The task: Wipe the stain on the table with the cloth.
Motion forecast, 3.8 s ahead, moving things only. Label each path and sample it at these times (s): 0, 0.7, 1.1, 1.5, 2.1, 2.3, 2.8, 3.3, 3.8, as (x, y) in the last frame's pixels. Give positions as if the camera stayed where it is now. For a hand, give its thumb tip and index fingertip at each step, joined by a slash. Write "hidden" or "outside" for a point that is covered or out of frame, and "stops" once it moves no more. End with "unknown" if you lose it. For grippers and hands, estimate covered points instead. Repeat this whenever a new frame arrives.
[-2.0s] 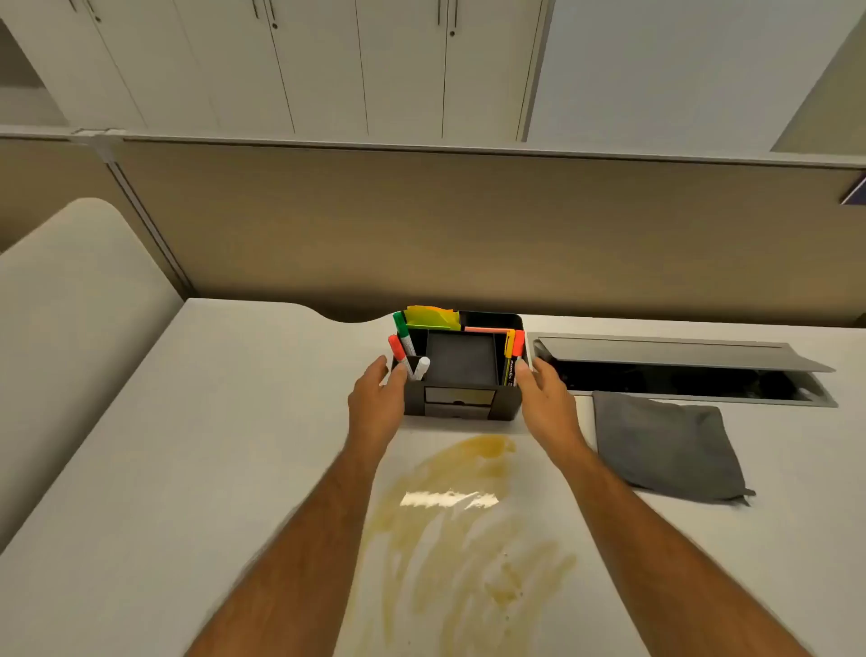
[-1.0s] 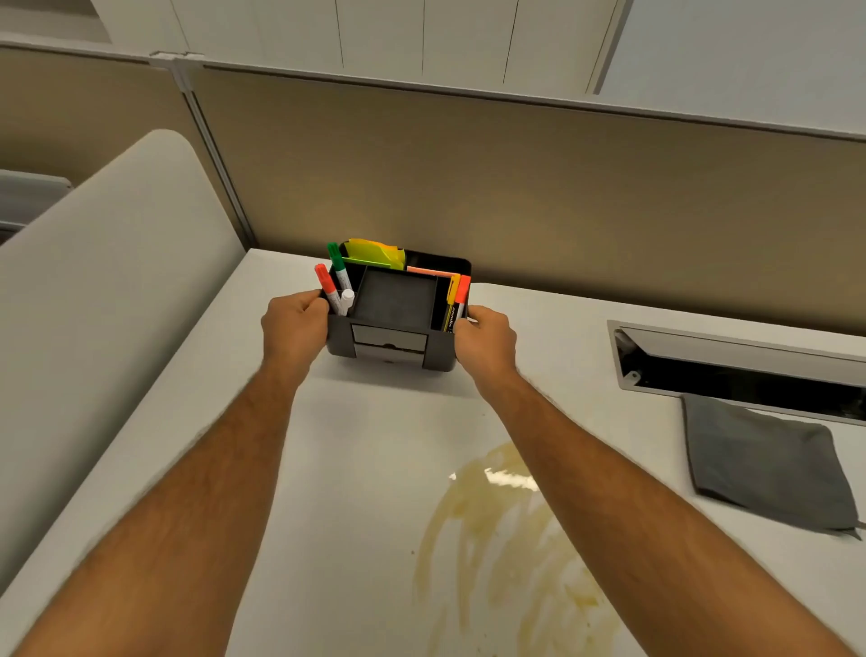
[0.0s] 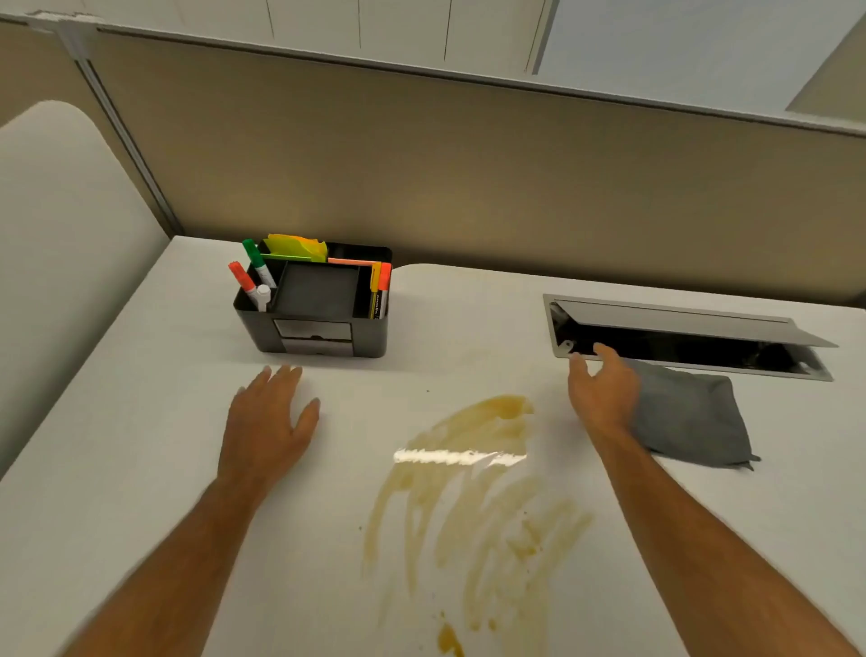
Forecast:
gray cloth: (687, 416) (668, 387) (598, 413) (601, 414) (563, 385) (576, 417) (613, 576) (577, 505) (539, 381)
left hand: (314, 400)/(295, 372) (366, 422)/(338, 379) stops
right hand: (577, 356)/(597, 348) (620, 402)/(622, 384) (590, 436)/(600, 400) (554, 386)/(571, 356) (522, 384)/(512, 351) (536, 419)/(522, 381) (558, 542)/(571, 493) (532, 464)/(558, 428) (500, 356)/(519, 331)

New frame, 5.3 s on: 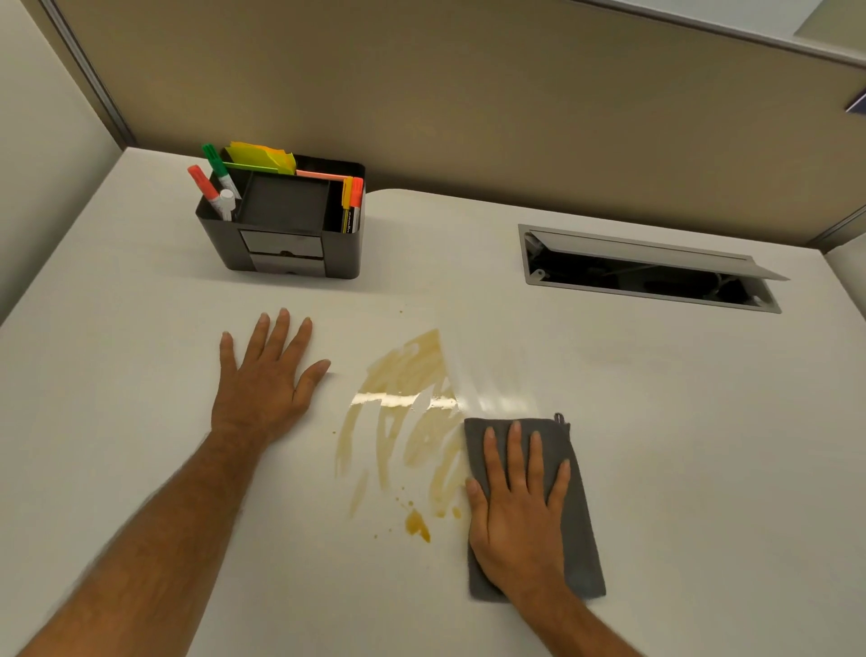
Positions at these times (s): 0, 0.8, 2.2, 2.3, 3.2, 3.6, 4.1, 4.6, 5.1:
gray cloth: (530, 508) (492, 380) (466, 409) (469, 436) (438, 417) (430, 346) (409, 340) (390, 418) (383, 569)
left hand: (319, 361)/(303, 319) (318, 360)/(302, 318) (319, 360)/(302, 318) (318, 361)/(302, 318) (276, 345)/(262, 311) (270, 343)/(252, 308) (271, 344)/(252, 307) (271, 345)/(253, 307) (282, 363)/(263, 320)
right hand: (475, 478)/(497, 431) (453, 344)/(484, 318) (414, 409)/(414, 365) (414, 429)/(416, 381) (394, 376)/(432, 345) (384, 316)/(415, 288) (358, 343)/(357, 301) (346, 439)/(326, 396) (339, 580)/(301, 561)

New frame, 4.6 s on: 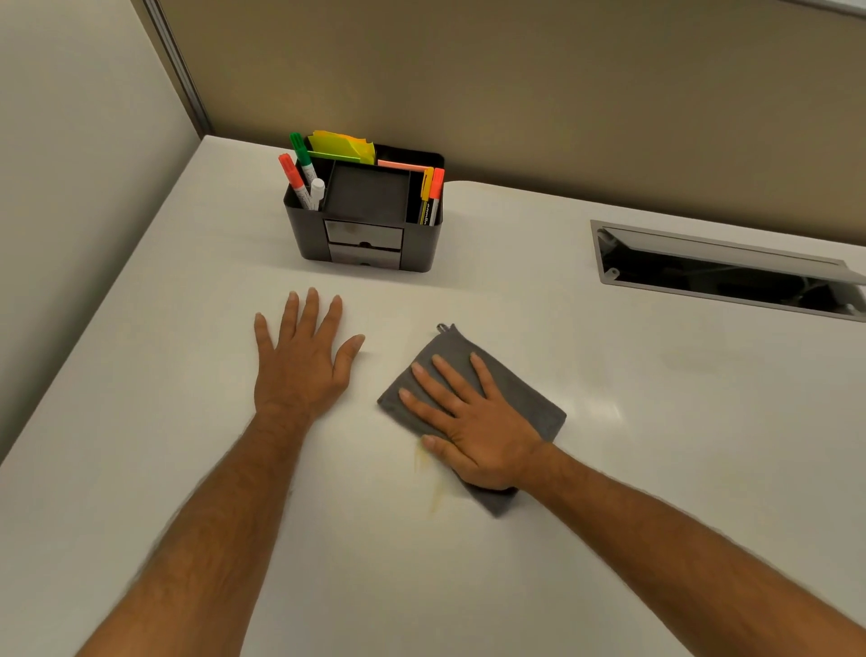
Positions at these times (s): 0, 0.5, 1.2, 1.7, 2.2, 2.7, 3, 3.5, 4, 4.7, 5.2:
gray cloth: (471, 417) (476, 574) (542, 551) (492, 623) (459, 603) (431, 504) (430, 418) (483, 338) (610, 367) (461, 374) (465, 439)
left hand: (352, 338)/(332, 298) (365, 357)/(342, 312) (366, 354)/(343, 310) (366, 353)/(342, 310) (362, 351)/(340, 309) (360, 351)/(340, 309) (348, 332)/(339, 310) (353, 325)/(335, 299) stops
right hand: (426, 436)/(406, 391) (434, 581)/(391, 558) (520, 531)/(510, 463) outside/(418, 638) (433, 635)/(379, 605) (402, 522)/(362, 482) (401, 419)/(375, 378) (457, 319)/(459, 281) (585, 344)/(597, 310) (430, 355)/(438, 311) (447, 436)/(421, 397)

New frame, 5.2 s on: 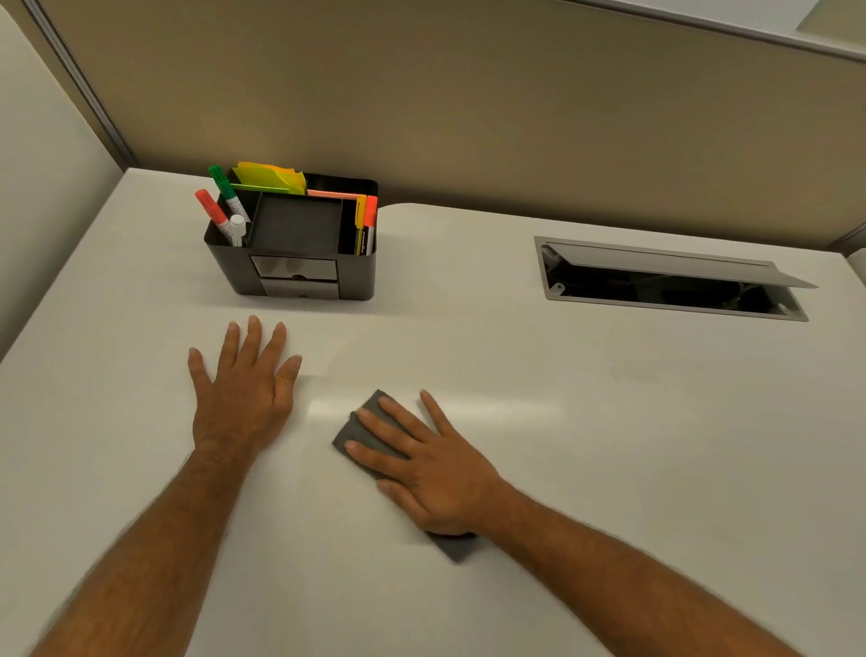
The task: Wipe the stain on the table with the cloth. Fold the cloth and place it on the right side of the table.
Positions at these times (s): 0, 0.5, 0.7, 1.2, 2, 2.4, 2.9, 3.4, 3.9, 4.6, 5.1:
gray cloth: (411, 474) (584, 451) (588, 501) (451, 488) outside (525, 571) (562, 399) (507, 416) (592, 482) (562, 513) (559, 403)
left hand: (289, 359)/(274, 326) (290, 361)/(274, 328) (292, 360)/(276, 326) (293, 360)/(274, 326) (290, 361)/(275, 330) (293, 363)/(275, 330) (294, 362)/(275, 330) (384, 359)/(355, 329) (555, 417)/(523, 405) (512, 455)/(503, 455) (527, 370)/(500, 362)
right hand: (392, 473)/(364, 433) (563, 429)/(559, 385) (565, 471)/(572, 424) (416, 463)/(423, 408) outside/(304, 653) (502, 544)/(495, 487) (536, 372)/(565, 338) (538, 369)/(509, 371) (636, 389)/(585, 440) (622, 476)/(607, 470) (614, 379)/(609, 376)

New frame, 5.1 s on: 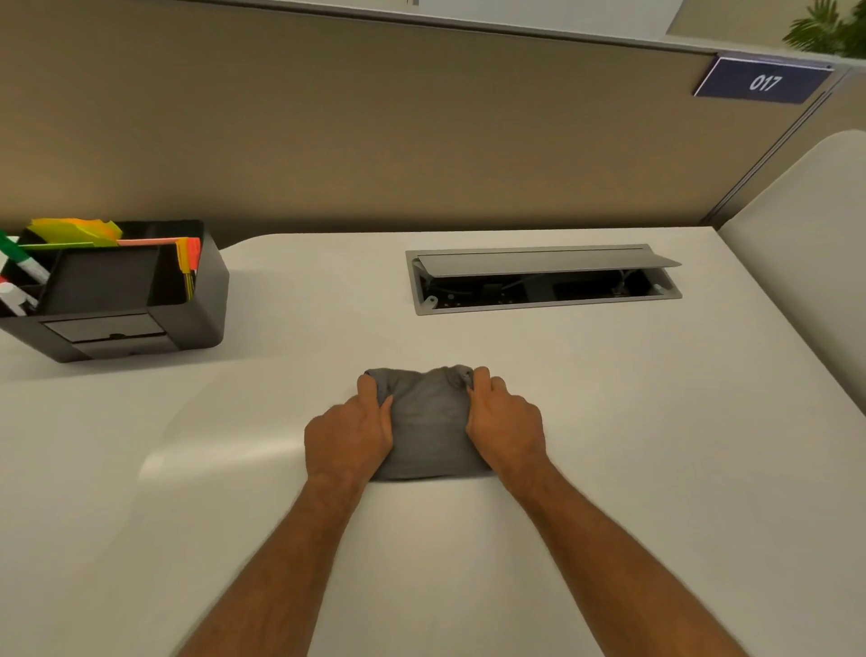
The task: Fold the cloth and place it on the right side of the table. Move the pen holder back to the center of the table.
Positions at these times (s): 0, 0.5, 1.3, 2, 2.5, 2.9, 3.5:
black pen holder with markers: (111, 290) (111, 290) (111, 290) (111, 290) (129, 292) (143, 294) (294, 289)
gray cloth: (426, 424) (480, 364) (505, 344) stops
left hand: (386, 395)/(364, 391) (444, 340)/(423, 335) (449, 329)/(431, 299) (96, 342)/(95, 347) outside/(1, 298) (5, 308)/(22, 294) (193, 298)/(202, 284)
right hand: (480, 390)/(479, 386) (525, 331)/(531, 330) (550, 312)/(562, 291) (314, 293)/(331, 280) (186, 293)/(217, 283) (206, 295)/(223, 284) (364, 296)/(362, 286)

